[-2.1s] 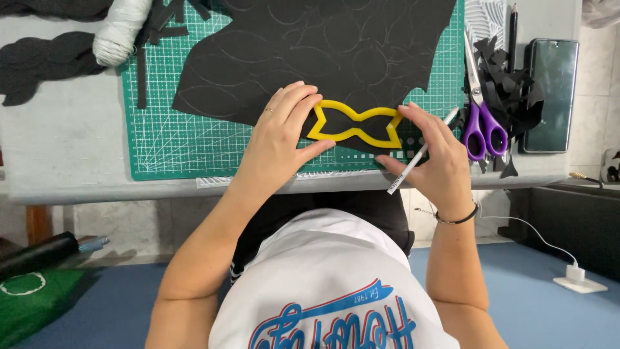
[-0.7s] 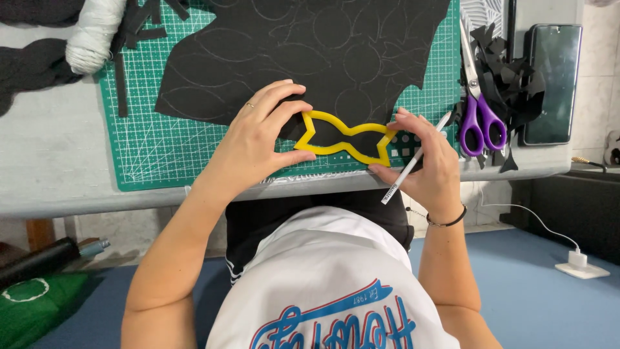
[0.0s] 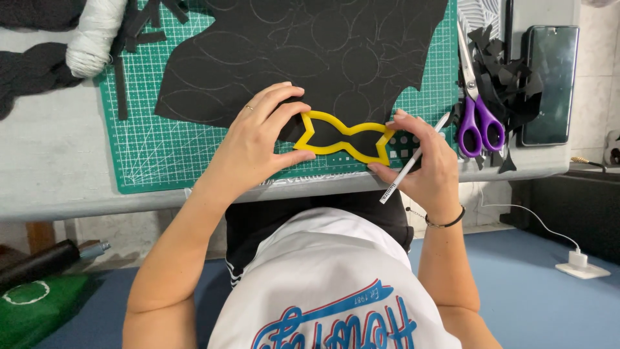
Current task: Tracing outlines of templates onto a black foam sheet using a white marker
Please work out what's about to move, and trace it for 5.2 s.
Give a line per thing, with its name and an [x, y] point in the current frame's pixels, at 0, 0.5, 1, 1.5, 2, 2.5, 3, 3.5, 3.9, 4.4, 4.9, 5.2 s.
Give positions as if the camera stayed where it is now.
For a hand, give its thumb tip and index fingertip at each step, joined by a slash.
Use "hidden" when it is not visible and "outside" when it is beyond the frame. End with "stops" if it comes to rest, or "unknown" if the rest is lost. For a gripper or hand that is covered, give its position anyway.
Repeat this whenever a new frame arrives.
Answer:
yellow bow-shaped template with notched ends: [345, 139] [344, 139] [343, 138] [344, 140] [334, 140] [327, 139] [327, 138] [328, 137] [324, 137] [326, 139] [339, 141] [327, 137]
white marker pencil: [415, 157] [415, 158] [415, 156] [442, 166] [370, 117] [363, 122] [363, 121] [369, 119] [366, 126] [364, 124] [383, 121] [363, 129]
left hand: [313, 156]/[308, 110] [317, 156]/[311, 110] [324, 154]/[323, 115] [322, 153]/[324, 117] [322, 153]/[318, 120] [322, 154]/[316, 120] [323, 154]/[315, 120] [323, 153]/[319, 117] stops
right hand: [367, 163]/[395, 125] [368, 162]/[389, 125] [369, 160]/[381, 129] [440, 169]/[410, 131] [331, 113]/[349, 117] [324, 116]/[340, 121] [325, 115]/[342, 118] [328, 117]/[346, 122] [322, 125]/[338, 130] [319, 126]/[337, 133] [342, 127]/[358, 131] [324, 134]/[341, 135]

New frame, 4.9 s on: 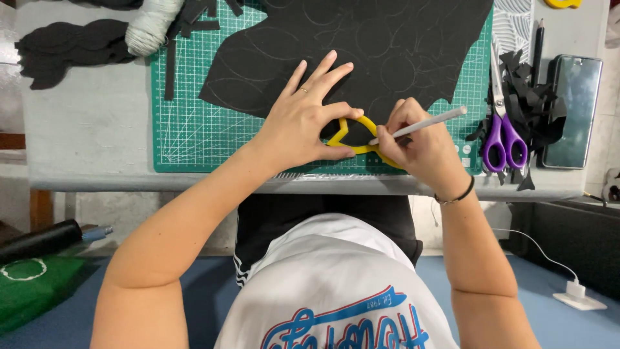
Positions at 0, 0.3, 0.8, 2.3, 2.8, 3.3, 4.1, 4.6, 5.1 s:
yellow bow-shaped template with notched ends: [371, 142] [359, 138] [350, 135] [371, 143] stops
white marker pencil: [418, 126] [398, 132] [396, 127] [417, 145] [429, 153] [452, 134] [435, 138] [434, 141] [439, 162]
right hand: [376, 128]/[392, 133] [359, 133]/[376, 136] [358, 132]/[373, 134] [380, 129]/[388, 138] [391, 135]/[403, 142] [409, 126]/[424, 129] [393, 133]/[411, 136] [393, 133]/[408, 139] [400, 165]/[412, 131]

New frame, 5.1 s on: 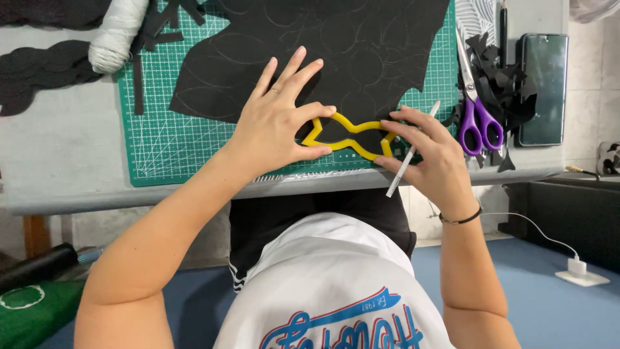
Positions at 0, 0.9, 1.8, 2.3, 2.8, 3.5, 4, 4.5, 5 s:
white marker pencil: [413, 149] [446, 152] [433, 141] [430, 138] [430, 129] [429, 133] [423, 153] [427, 153] [422, 147]
left hand: [329, 150]/[330, 113] [365, 157]/[370, 126] stops
right hand: [376, 157]/[383, 122] [428, 136]/[405, 126] [397, 130]/[413, 134] [393, 126]/[406, 130] [397, 123]/[412, 125] [394, 128]/[408, 131] [389, 146]/[404, 146] [392, 146]/[405, 150] [382, 143]/[397, 146]

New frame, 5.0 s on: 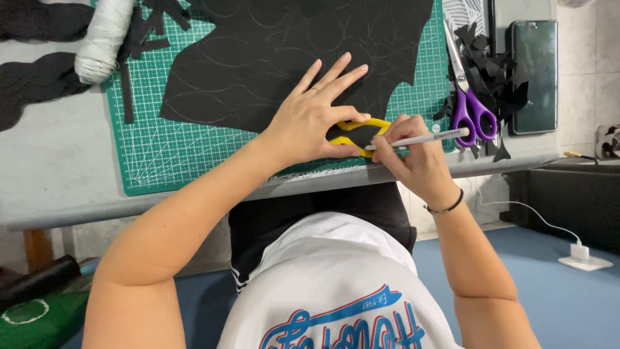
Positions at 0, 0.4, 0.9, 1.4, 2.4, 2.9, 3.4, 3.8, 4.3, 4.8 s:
yellow bow-shaped template with notched ends: [351, 136] [350, 134] [351, 133] [375, 197] hidden hidden hidden hidden hidden hidden
white marker pencil: [417, 140] [416, 131] [422, 121] [425, 203] hidden hidden outside outside [388, 46] [393, 72]
yellow double-circle template: hidden hidden hidden hidden outside outside outside outside [331, 84] [290, 118]
large black foam sheet with traced outlines: [305, 64] [305, 64] [305, 64] [305, 64] [306, 48] [312, 58] [315, 64] stops
left hand: [360, 152]/[361, 122] [361, 152]/[362, 123] [359, 150]/[363, 120] [357, 207]/[372, 196] [363, 175]/[347, 129] [347, 190]/[334, 157] [285, 207]/[285, 201] [281, 197]/[276, 196] [267, 158]/[257, 151] [300, 147]/[267, 113]
right hand: [377, 138]/[391, 140] [377, 138]/[390, 138] [377, 127]/[391, 124] [383, 202]/[385, 184] unknown

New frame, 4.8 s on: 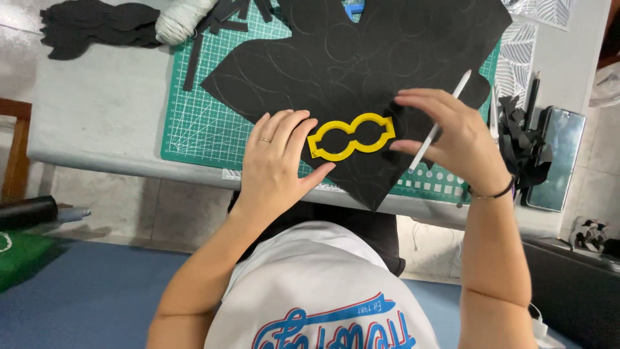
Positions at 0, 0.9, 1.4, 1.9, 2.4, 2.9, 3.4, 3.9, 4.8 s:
white marker pencil: [440, 120] [415, 129] [413, 130] [413, 130] [413, 130] [412, 130] [415, 129] stops
yellow double-circle template: [352, 137] [343, 135] stops
right hand: [393, 145]/[395, 102] [367, 143]/[369, 112] [367, 143]/[368, 112] [366, 143]/[368, 112] [366, 141]/[367, 110] [365, 143]/[367, 112] [367, 141]/[370, 106] [370, 138]/[377, 104] [371, 138]/[375, 105]

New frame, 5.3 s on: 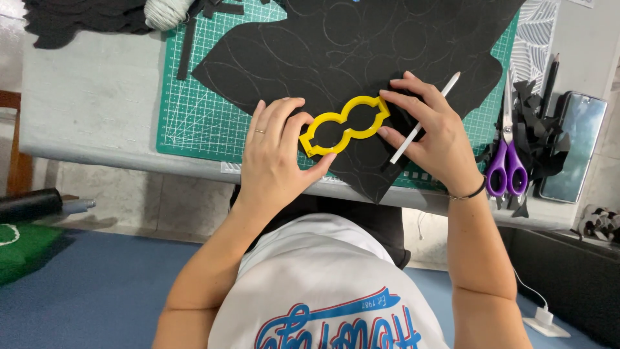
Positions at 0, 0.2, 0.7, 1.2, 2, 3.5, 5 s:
white marker pencil: [425, 117] [425, 116] [425, 116] [425, 115] [429, 103] [601, 190] hidden
yellow double-circle template: [344, 125] [345, 124] [348, 122] [348, 121] [350, 121] [604, 109] hidden
left hand: [332, 154]/[312, 123] [332, 153]/[312, 122] [334, 152]/[314, 120] [335, 151]/[315, 121] [334, 150]/[317, 118] [210, 160]/[233, 184] [279, 165]/[268, 178]
right hand: [375, 129]/[380, 94] [377, 127]/[382, 92] [377, 127]/[383, 89] [377, 127]/[382, 88] [391, 110]/[383, 90] outside unknown

